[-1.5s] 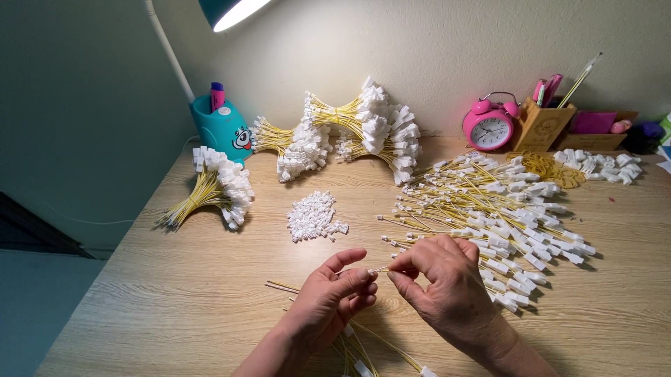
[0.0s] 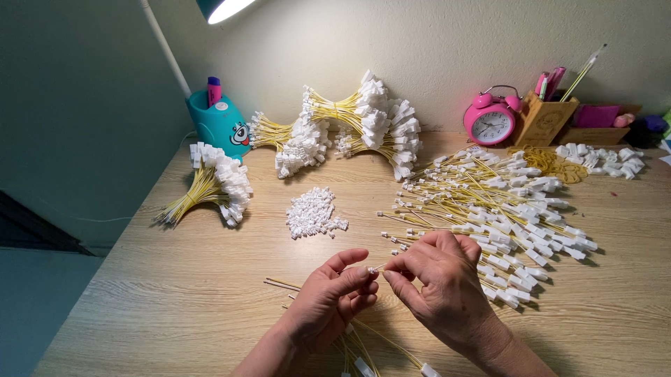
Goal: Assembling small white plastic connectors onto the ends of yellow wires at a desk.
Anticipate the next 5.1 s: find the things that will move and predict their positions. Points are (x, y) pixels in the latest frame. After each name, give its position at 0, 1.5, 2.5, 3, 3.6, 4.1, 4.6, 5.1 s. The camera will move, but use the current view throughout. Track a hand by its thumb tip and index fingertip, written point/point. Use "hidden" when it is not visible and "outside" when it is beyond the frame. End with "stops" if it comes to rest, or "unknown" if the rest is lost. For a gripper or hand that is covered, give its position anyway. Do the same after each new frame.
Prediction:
yellow wire pair with white plug: (383, 270) (382, 269) (384, 274) (384, 274) (384, 275) (384, 277) (408, 254) (434, 270)
small white connector: (372, 270) (373, 271) (373, 274) (372, 275) (373, 276) (374, 276) (395, 251) (391, 255)
left hand: (368, 273)/(364, 255) (368, 274)/(363, 257) (368, 277)/(366, 259) (368, 276)/(366, 258) (369, 276)/(366, 260) (369, 277)/(367, 259) (361, 265)/(360, 246) (374, 320)/(368, 259)
right hand: (384, 274)/(390, 274) (386, 274)/(388, 274) (387, 276)/(392, 278) (387, 277)/(394, 280) (387, 276)/(394, 280) (385, 278)/(391, 283) (405, 259)/(404, 255) outside/(426, 355)

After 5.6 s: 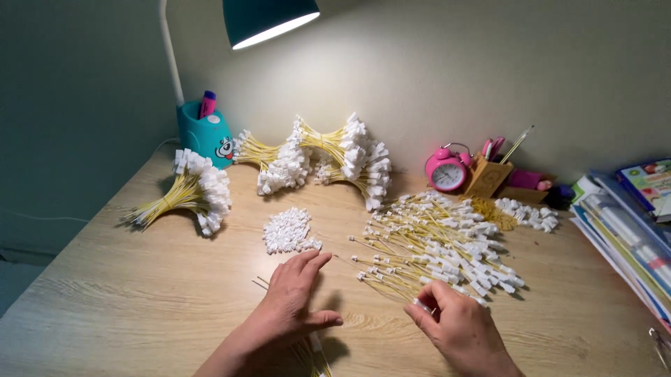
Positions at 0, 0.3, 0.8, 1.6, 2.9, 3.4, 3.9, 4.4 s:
yellow wire pair with white plug: (377, 283) (349, 272) (349, 274) (346, 273) (348, 290) (353, 283) (350, 284) (356, 288)
left hand: (340, 322)/(329, 257) (334, 267)/(337, 260) (320, 265)/(324, 262) (354, 287)/(351, 290) (335, 270)/(337, 268) (342, 277)/(344, 278) (341, 278)/(341, 275) (293, 238)/(294, 228)
right hand: (408, 310)/(422, 310) (381, 286)/(393, 285) (381, 293)/(394, 293) (360, 300)/(363, 291) (352, 300)/(350, 288) (353, 279)/(351, 282) (348, 288)/(347, 294) (352, 285)/(350, 289)

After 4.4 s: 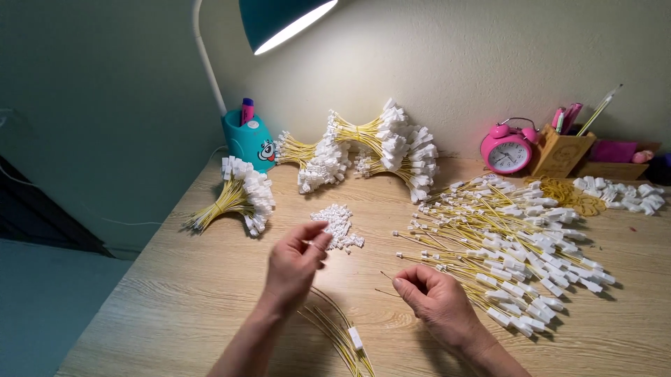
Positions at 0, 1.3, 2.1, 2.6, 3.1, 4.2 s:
yellow wire pair with white plug: (396, 288) (390, 292) (394, 293) (397, 299) (399, 308) (397, 303)
small white connector: hidden (366, 266) (375, 275) (378, 281) (381, 286) (383, 288)
left hand: (329, 237)/(331, 226) (367, 270)/(370, 258) (371, 277)/(373, 267) (376, 283)/(374, 266) (378, 285)/(377, 270) (379, 287)/(377, 272)
right hand: (396, 283)/(394, 288) (391, 285)/(388, 293) (394, 283)/(391, 291) (398, 284)/(397, 294) (400, 292)/(404, 302) (397, 290)/(401, 301)

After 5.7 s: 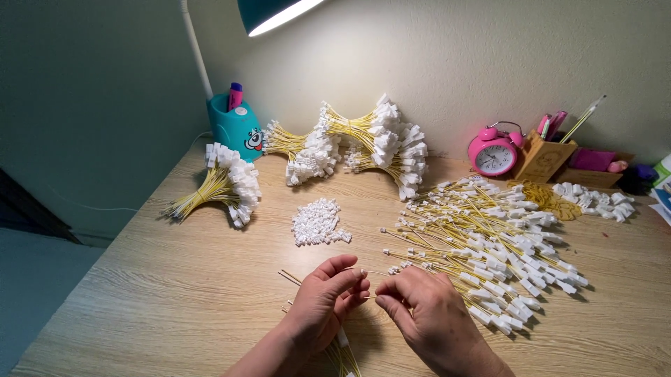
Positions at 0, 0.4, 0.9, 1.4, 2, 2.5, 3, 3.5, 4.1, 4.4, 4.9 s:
yellow wire pair with white plug: (375, 293) (382, 283) (382, 283) (381, 284) (379, 282) (379, 283) (380, 283) (388, 280) (384, 286) stops
small white connector: (364, 272) (372, 282) (372, 281) (374, 283) (372, 280) (372, 282) (373, 284) (373, 281) (375, 286) stops
left hand: (361, 272)/(353, 260) (369, 284)/(363, 266) (368, 284)/(364, 267) (369, 285)/(364, 269) (369, 282)/(362, 267) (369, 285)/(364, 271) (367, 286)/(362, 268) (367, 282)/(362, 264) (370, 289)/(366, 269) stops
right hand: (378, 297)/(376, 298) (386, 282)/(388, 289) (386, 283)/(389, 289) (381, 284)/(388, 292) (382, 284)/(385, 288) (382, 283)/(387, 288) (383, 287)/(384, 296) (396, 283)/(401, 292) (387, 291)/(394, 297) (387, 291)/(394, 300) (388, 292)/(398, 302)

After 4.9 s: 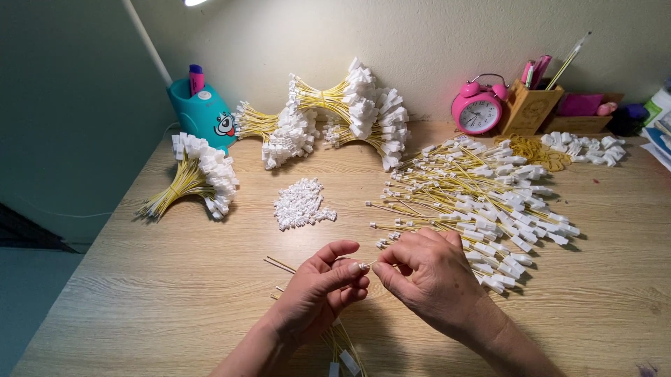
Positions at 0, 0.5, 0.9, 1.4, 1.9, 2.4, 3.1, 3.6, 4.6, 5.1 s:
yellow wire pair with white plug: (372, 265) (371, 266) (374, 263) (444, 264) stops
yellow wire pair with white plug: (327, 313) (327, 313) (327, 313) (327, 313) (311, 275) (335, 244) (349, 255) (355, 266) (371, 266) (375, 264)
small white connector: (364, 266) (365, 266) (365, 264) (383, 240) stops
left hand: (357, 267)/(356, 249) (359, 268)/(356, 251) (360, 266)/(358, 245) (314, 234)/(318, 222) (291, 228)/(293, 208) (349, 248)/(358, 234) (313, 224)/(317, 224) (347, 246)/(348, 243) (333, 222)/(331, 214) (336, 229)/(335, 235)
right hand: (375, 267)/(386, 276) (372, 268)/(382, 275) (376, 269)/(377, 270) (357, 288)/(369, 287) (351, 295)/(367, 302) (389, 270)/(395, 286) (419, 265)/(424, 282) (369, 273)/(370, 253) (369, 263)/(371, 267) (371, 262)/(371, 265)

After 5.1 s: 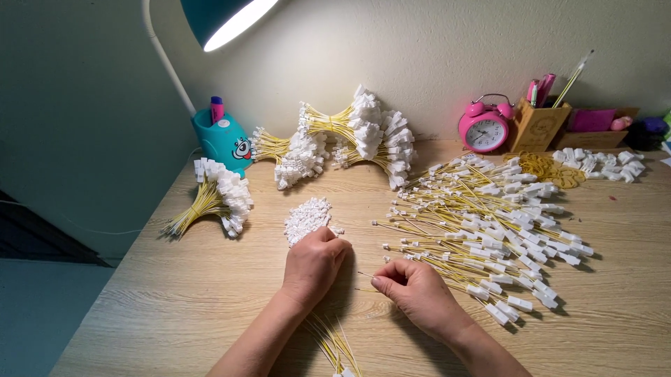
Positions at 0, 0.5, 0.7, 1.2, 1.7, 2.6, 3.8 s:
yellow wire pair with white plug: (372, 283) (374, 282) (375, 279) (377, 281) (382, 283) (382, 289) (383, 293)
small white connector: hidden hidden hidden (360, 266) (366, 270) (367, 277) (371, 284)
left hand: (342, 248)/(341, 254) (353, 251)/(345, 256) (354, 254)/(351, 252) (359, 270)/(356, 265) (361, 272)/(363, 266) (365, 278)/(361, 270) (365, 286)/(366, 266)
right hand: (374, 281)/(374, 284) (375, 281)/(375, 279) (377, 276)/(377, 275) (380, 274)/(380, 282) (382, 273)/(386, 287) (383, 278)/(393, 292) (388, 283)/(393, 296)

